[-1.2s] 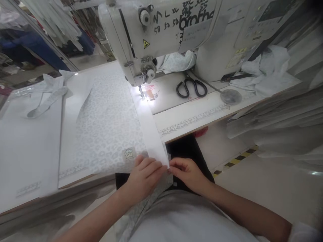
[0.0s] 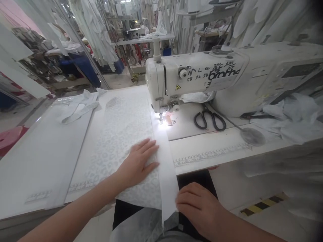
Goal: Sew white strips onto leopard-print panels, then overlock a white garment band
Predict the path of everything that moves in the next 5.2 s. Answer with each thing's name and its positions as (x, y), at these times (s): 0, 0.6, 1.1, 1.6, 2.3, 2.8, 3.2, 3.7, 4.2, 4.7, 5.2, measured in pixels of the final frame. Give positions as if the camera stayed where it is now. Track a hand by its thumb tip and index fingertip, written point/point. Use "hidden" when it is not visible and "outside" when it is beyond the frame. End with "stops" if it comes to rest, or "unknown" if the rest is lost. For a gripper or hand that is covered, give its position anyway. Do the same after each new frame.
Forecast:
leopard-print fabric panel with white strip: (131, 138) (129, 127) (127, 117) (129, 111) (130, 109) (128, 109) (123, 107) (118, 109) (98, 134) (85, 142) (94, 127)
left hand: (157, 163)/(160, 146) (159, 149)/(162, 139) (155, 129)/(156, 120) (158, 134)/(166, 131) (157, 135)/(164, 131) (155, 126)/(161, 123) (153, 128)/(158, 124) (151, 124)/(155, 125) (144, 135)/(147, 129) (142, 137)/(142, 128) (158, 128)/(157, 120)
right hand: (182, 206)/(177, 212) (174, 159)/(171, 167) (166, 135)/(166, 141) (167, 132)/(160, 132) (171, 134)/(163, 132) (171, 130)/(166, 127) (169, 128)/(166, 127) (168, 129)/(164, 129) (125, 146)/(127, 127) (153, 161)/(150, 146) (168, 141)/(163, 133)

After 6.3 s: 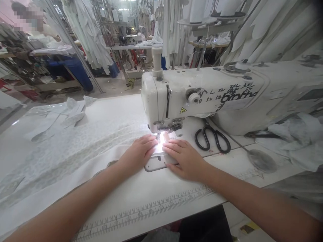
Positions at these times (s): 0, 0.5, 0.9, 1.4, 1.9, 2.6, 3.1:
leopard-print fabric panel with white strip: (78, 156) (80, 157) (78, 157) (76, 157) (58, 159) (15, 215) (13, 241)
black scissors: (210, 134) (210, 134) (210, 134) (207, 134) (224, 151) (155, 208) (188, 210)
left hand: (154, 149)/(160, 144) (155, 154)/(162, 151) (154, 159)/(162, 154) (152, 141)/(156, 140) (156, 137)/(156, 131) (127, 208)/(131, 202) (140, 233)/(138, 215)
right hand: (168, 164)/(161, 149) (169, 169)/(163, 153) (170, 172)/(163, 155) (202, 139)/(207, 134) (224, 158)/(230, 159) outside/(171, 216) (181, 230)/(192, 223)

